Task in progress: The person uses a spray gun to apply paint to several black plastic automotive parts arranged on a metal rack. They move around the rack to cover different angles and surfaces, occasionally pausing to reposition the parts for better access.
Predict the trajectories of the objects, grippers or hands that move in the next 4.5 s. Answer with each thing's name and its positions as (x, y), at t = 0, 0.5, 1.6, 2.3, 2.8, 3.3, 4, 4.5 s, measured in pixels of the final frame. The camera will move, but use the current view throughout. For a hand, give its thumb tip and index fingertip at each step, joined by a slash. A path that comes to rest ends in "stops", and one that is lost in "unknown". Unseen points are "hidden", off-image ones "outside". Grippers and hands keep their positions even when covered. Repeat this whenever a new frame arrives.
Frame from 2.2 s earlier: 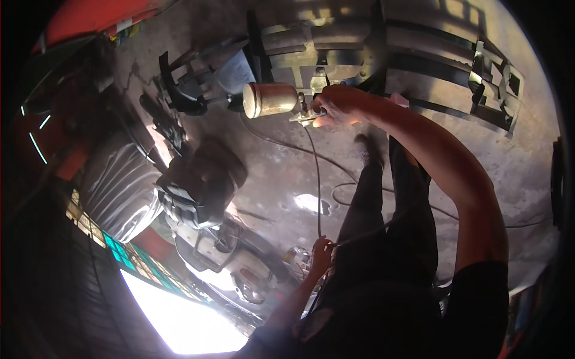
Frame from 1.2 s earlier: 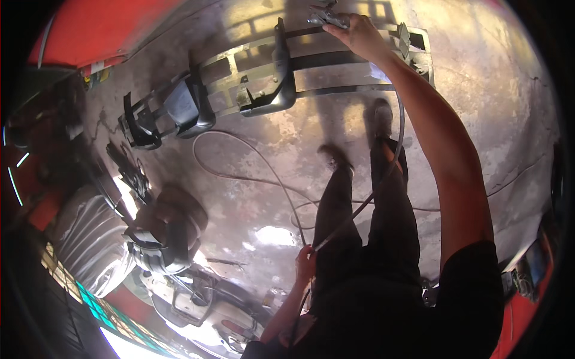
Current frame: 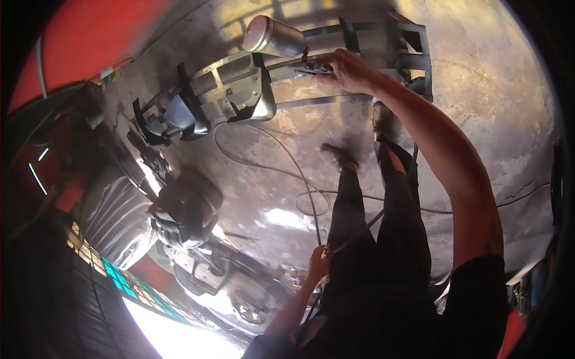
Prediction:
metal spray gun with paint cup: (295, 52) (296, 112) (317, 160) (301, 147) (321, 328) (458, 358) (407, 241) (340, 213)
long air hose: (302, 175) (297, 185) (292, 189) (290, 184) (302, 200) (285, 154) (302, 200) (275, 192)
left hand: (330, 254)/(325, 248) (324, 252)/(319, 248) (310, 228)/(307, 222) (311, 228)/(308, 223) (327, 243)/(326, 238) (401, 255)/(409, 247) (339, 257)/(339, 253) (339, 259)/(341, 255)
right hand: (315, 77)/(314, 67) (318, 135)/(320, 125) (303, 169)/(311, 161) (299, 162)/(308, 156) (332, 310)/(346, 300) outside/(471, 352) (402, 254)/(398, 244) (350, 231)/(354, 223)

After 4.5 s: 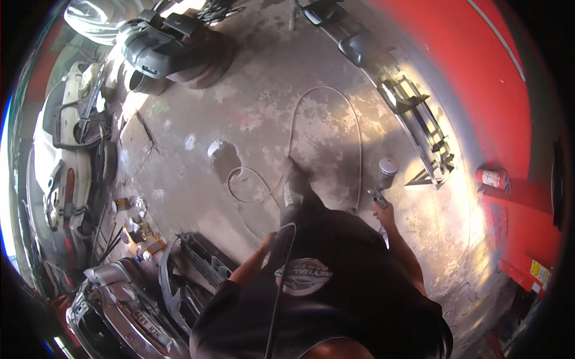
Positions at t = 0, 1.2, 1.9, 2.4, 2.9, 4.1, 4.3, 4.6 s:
metal spray gun with paint cup: (383, 184) (304, 40) (284, 23) (291, 19) (289, 16) (284, 12) (282, 9) outside
curved black trim strip with clips: hidden hidden hidden hidden (225, 7) (192, 1) (184, 2) (187, 3)
left hand: (279, 236)/(280, 235) (225, 48)/(226, 51) (227, 17)/(225, 17) (223, 21)/(221, 20) (224, 8)/(224, 6) (194, 2)/(194, 3) (186, 0)/(185, 1) outside/(188, 2)
right hand: (372, 203)/(373, 202) (295, 51)/(297, 53) (274, 26)/(279, 27) (280, 23)/(284, 25) (278, 19)/(281, 21) (272, 14)/(277, 16) (270, 12)/(277, 14) (266, 1)/outside

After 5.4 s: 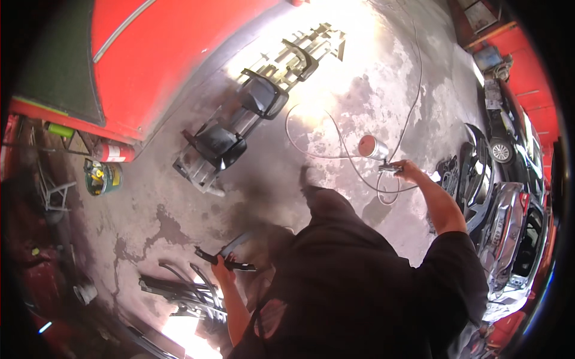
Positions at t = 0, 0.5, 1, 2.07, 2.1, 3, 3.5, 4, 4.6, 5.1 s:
metal spray gun with paint cup: (380, 157) (401, 134) (404, 103) (393, 60) (392, 61) (386, 59) stops
curved black trim strip with clips: (225, 262) (285, 140) (302, 74) (304, 45) (303, 46) (316, 40) (311, 42) (299, 47) (295, 47) (300, 52)
curved black trim strip: (235, 242) (328, 115) (340, 60) (329, 38) (327, 38) (339, 30) (337, 32) (322, 39) stops
left hand: (217, 253)/(217, 250) (284, 129)/(283, 130) (306, 69)/(304, 72) (307, 44)/(305, 46) (306, 44)/(304, 46) (319, 39)/(317, 41) (315, 41)/(313, 43) (302, 46)/(300, 47) (298, 47)/(297, 48) (305, 52)/(300, 53)
right hand: (394, 178)/(389, 166) (418, 143)/(411, 134) (419, 111)/(411, 102) (395, 63)/(396, 63) (395, 63)/(395, 64) (390, 61)/(390, 62) (392, 64)/(392, 65) (393, 66)/(391, 66) stops

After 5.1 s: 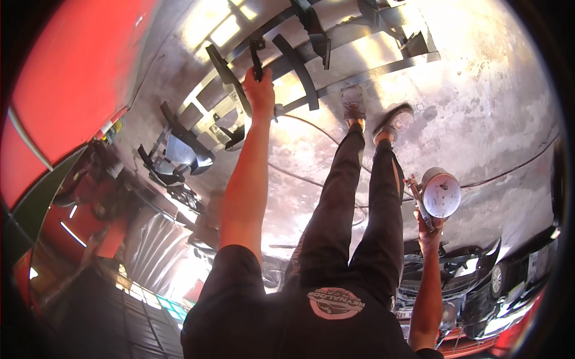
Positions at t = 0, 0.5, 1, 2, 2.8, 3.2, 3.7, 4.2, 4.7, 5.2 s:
metal spray gun with paint cup: (434, 196) (440, 193) (433, 194) (436, 196) (440, 194) (440, 195) (435, 199) (425, 200) (424, 199) (419, 202)
curved black trim strip with clips: (258, 70) (282, 86) (290, 73) (320, 23) (319, 58) (311, 55) (317, 70) (312, 64) (311, 64) (307, 62)
left hand: (270, 70)/(263, 65) (280, 88)/(272, 79) (301, 72)/(284, 67) (343, 18)/(330, 22) (335, 60)/(321, 59) (330, 67)/(317, 58) (317, 81)/(331, 74) (308, 72)/(325, 66) (304, 71)/(324, 64) (298, 72)/(323, 61)

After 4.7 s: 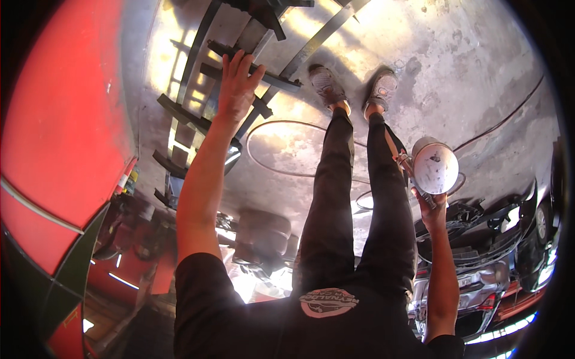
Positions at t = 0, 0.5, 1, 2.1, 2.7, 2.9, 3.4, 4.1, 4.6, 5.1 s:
curved black trim strip: (252, 99) (252, 99) (252, 99) (252, 99) (252, 99) (252, 99) (252, 99) (252, 99) (231, 98) (231, 99)
left hand: (248, 84)/(261, 68) (242, 87)/(255, 67) (240, 82)/(258, 65) (240, 88)/(257, 72) (248, 84)/(268, 64) (250, 82)/(268, 64) (254, 83)/(272, 60) (256, 90)/(240, 95) (249, 94)/(244, 101) (248, 93)/(241, 100)

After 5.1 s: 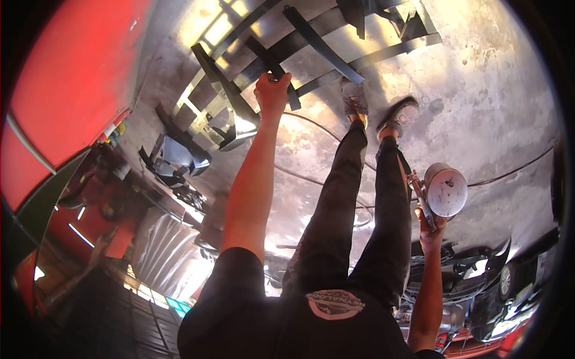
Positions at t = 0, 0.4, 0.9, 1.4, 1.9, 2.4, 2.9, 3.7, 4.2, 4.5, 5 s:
metal spray gun with paint cup: (438, 194) (448, 187) (405, 198) (369, 199) (334, 184) (300, 194) (239, 119) (222, 115) (315, 154) (251, 75) (354, 204)
long air hose: (316, 124) (316, 124) (316, 124) (316, 124) (316, 124) (316, 124) (322, 157) (313, 158) (287, 186) (281, 179) (297, 193)
left hand: (289, 75)/(277, 79) (309, 137)/(300, 130) (322, 234)/(315, 222) (287, 230)/(290, 221) (259, 224)/(260, 214) (242, 213)/(239, 198) (229, 200)/(227, 192) (228, 196)/(225, 189) stops
right hand: (420, 213)/(422, 203) (430, 214)/(436, 193) (401, 234)/(398, 220) (338, 223)/(342, 213) (299, 203)/(307, 190) (270, 200)/(278, 193) (225, 136)/(227, 126) (211, 133)/(221, 124) (281, 142)/(288, 141) (228, 101)/(260, 91) (321, 176)/(322, 174)

